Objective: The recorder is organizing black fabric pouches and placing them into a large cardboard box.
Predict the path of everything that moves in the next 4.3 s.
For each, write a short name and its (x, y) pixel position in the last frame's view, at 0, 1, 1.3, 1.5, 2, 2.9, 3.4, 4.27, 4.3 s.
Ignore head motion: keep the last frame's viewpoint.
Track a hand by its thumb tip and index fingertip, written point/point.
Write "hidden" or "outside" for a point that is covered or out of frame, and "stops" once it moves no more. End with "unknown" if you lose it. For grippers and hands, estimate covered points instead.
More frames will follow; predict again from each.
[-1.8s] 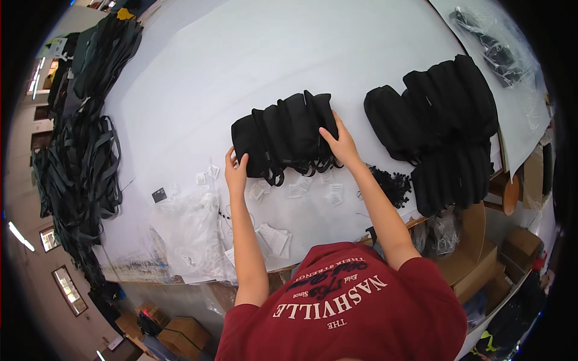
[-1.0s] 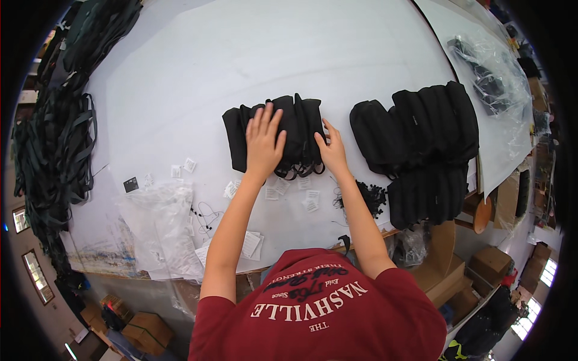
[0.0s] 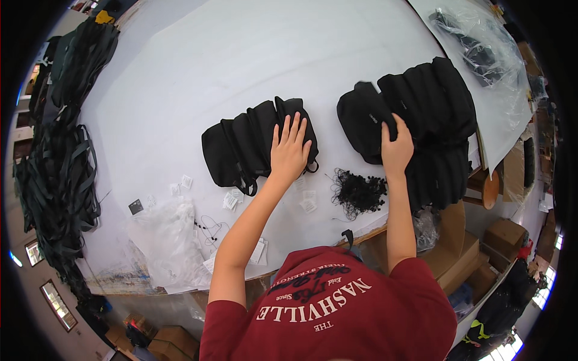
black fabric pouch: (375, 110) (308, 118) (308, 114) (307, 115) (307, 114) (307, 114) (307, 114) hidden hidden
black fabric pouch: (356, 125) (356, 125) (356, 125) (356, 125) (354, 114) (372, 207) (363, 119) (322, 116) (322, 116)
black fabric pouch: hidden hidden hidden hidden hidden (377, 130) (377, 130) (357, 124) (358, 124)
left hand: (309, 142)/(304, 120) (243, 156)/(218, 142) (249, 153)/(220, 140) (280, 141)/(266, 120) (314, 136)/(315, 119) (284, 157)/(268, 126) (309, 146)/(302, 125) (322, 133)/(316, 112) (323, 133)/(316, 112)
right hand: (386, 124)/(392, 114) (302, 139)/(314, 115) (300, 136)/(316, 112) (303, 136)/(315, 112) (354, 139)/(358, 115) (382, 217)/(371, 217) (366, 138)/(371, 126) (348, 148)/(353, 129) (353, 149)/(358, 131)

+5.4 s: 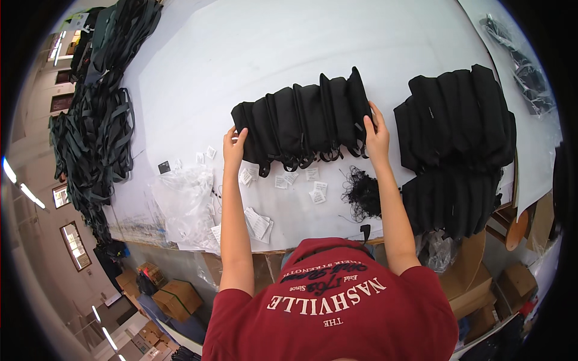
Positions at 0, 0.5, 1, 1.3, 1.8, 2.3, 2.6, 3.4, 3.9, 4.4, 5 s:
row of black fabric pouches: (301, 122) (302, 121) (315, 118) (328, 126) (209, 219) (230, 271) (244, 285) (282, 233) (293, 228) (291, 227) (265, 244)
left hand: (247, 130)/(235, 126) (263, 131)/(246, 119) (294, 121)/(285, 116) (301, 130)/(291, 116) (207, 249)/(192, 228) (237, 285)/(233, 276) (252, 297)/(252, 292) (276, 240)/(278, 238) (289, 234)/(291, 239) (292, 236)/(288, 241) (292, 267)/(293, 265)
right hand: (366, 116)/(369, 103) (357, 118)/(359, 108) (341, 123)/(352, 114) (358, 141)/(367, 128) (247, 224)/(249, 199) (239, 273)/(238, 256) (246, 282)/(245, 267) (277, 224)/(281, 215) (282, 222)/(284, 211) (289, 217)/(287, 208) (277, 245)/(272, 238)

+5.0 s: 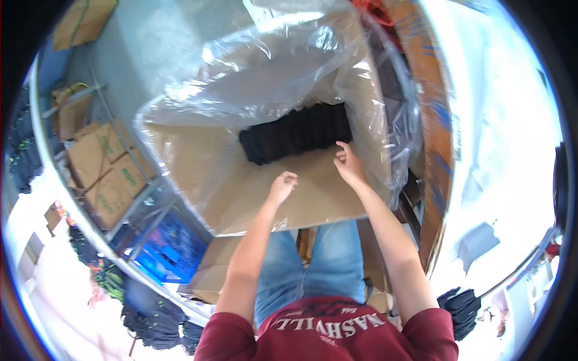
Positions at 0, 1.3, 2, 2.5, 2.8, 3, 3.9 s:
bunch of black fabric pouches: hidden hidden (425, 330) (425, 316) (426, 318) (426, 320) (484, 289)
left hand: (294, 180)/(294, 177) outside outside (432, 318)/(430, 318) (427, 318)/(426, 317) (423, 320)/(421, 318) (478, 296)/(487, 271)
right hand: (336, 158)/(341, 141) (318, 264)/(317, 260) (422, 326)/(418, 339) (419, 322)/(420, 322) (421, 325)/(418, 321) (420, 325)/(417, 326) (475, 299)/(474, 304)

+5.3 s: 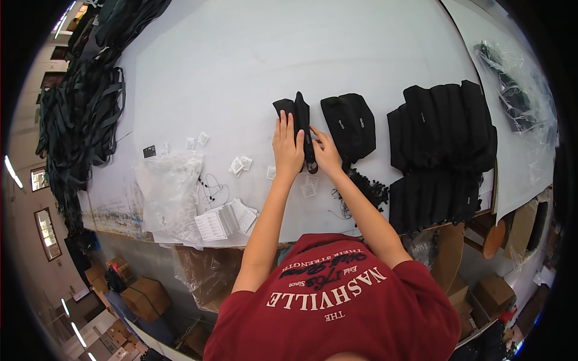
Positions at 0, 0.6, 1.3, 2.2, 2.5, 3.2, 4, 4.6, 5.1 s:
bunch of black fabric pouches: (294, 126) (293, 128) (299, 125) (304, 126) (304, 126) (304, 126) (304, 126) (312, 126) (308, 128)
black fabric pouch: (338, 128) (336, 126) (308, 119) hidden hidden hidden hidden hidden hidden
small bunch of black pouches: (406, 202) (406, 202) (406, 202) (406, 202) (407, 198) (408, 200) (355, 121) (347, 121) (338, 112)
left hand: (304, 133)/(289, 113) (302, 130)/(285, 112) (313, 129)/(300, 108) (321, 127)/(304, 104) (321, 126)/(305, 103) unknown
right hand: (313, 142)/(310, 126) (340, 141)/(353, 117) (316, 137)/(319, 118) (341, 162)/(349, 142) (390, 215)/(412, 193) (400, 224)/(410, 207) (337, 138)/(349, 128) (362, 140)/(364, 135) (345, 136)/(342, 124)

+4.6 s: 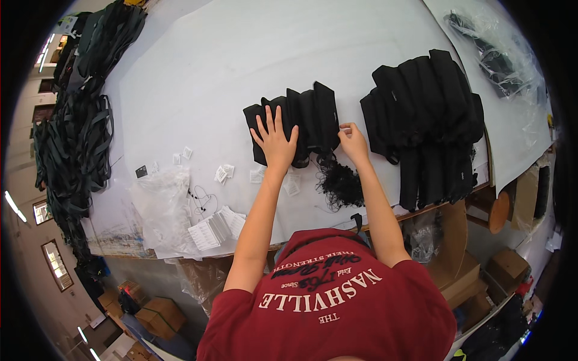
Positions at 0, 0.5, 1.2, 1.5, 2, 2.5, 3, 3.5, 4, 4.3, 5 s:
small bunch of black pouches: (321, 116) (309, 108) hidden hidden hidden hidden hidden hidden hidden hidden hidden
pair of black fabric pouches: (449, 86) (449, 86) (449, 86) (453, 87) (463, 84) (344, 91) (338, 107) (335, 106) (342, 99) (332, 106) (335, 111)
left hand: (295, 127)/(278, 107) (324, 135)/(313, 113) (321, 136)/(313, 114) unknown
right hand: (339, 132)/(341, 126) (322, 131)/(318, 119) (393, 121)/(391, 106) (447, 106)/(469, 96) (470, 113)/(481, 113) (357, 121)/(368, 115) (340, 138)/(342, 124) (337, 130)/(337, 112) (364, 100)/(364, 87) (342, 124)/(338, 113) (343, 112)/(350, 98)

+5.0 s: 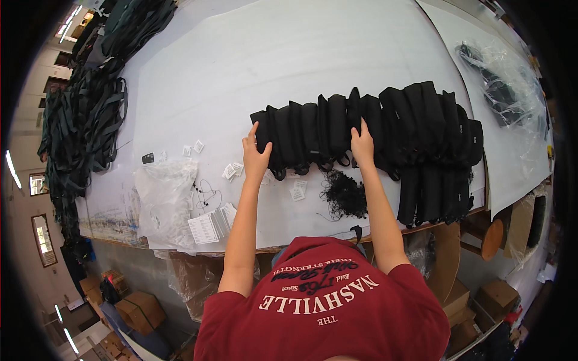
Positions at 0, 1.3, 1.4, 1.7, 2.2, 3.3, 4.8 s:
bunch of black fabric pouches: (305, 134) (294, 132) (294, 132) (294, 132) (294, 132) (302, 129) (275, 135)
pair of black fabric pouches: (346, 125) (328, 113) (328, 113) hidden hidden hidden hidden
black fabric pouch: (372, 122) (365, 120) (366, 119) (347, 113) (346, 118) hidden hidden
black fabric pouch: hidden (394, 117) (394, 117) (394, 117) (396, 111) (356, 116) hidden
left hand: (271, 143)/(256, 124) (332, 136)/(336, 120) (332, 136)/(337, 120) (345, 135)/(349, 119) (348, 140)/(350, 123) (248, 137)/(236, 135) (263, 147)/(241, 124)
right hand: (352, 127)/(360, 115) (359, 144)/(367, 124) (362, 145)/(371, 124) (351, 142)/(357, 119) (404, 123)/(412, 107) (353, 122)/(365, 116) (358, 136)/(366, 123)

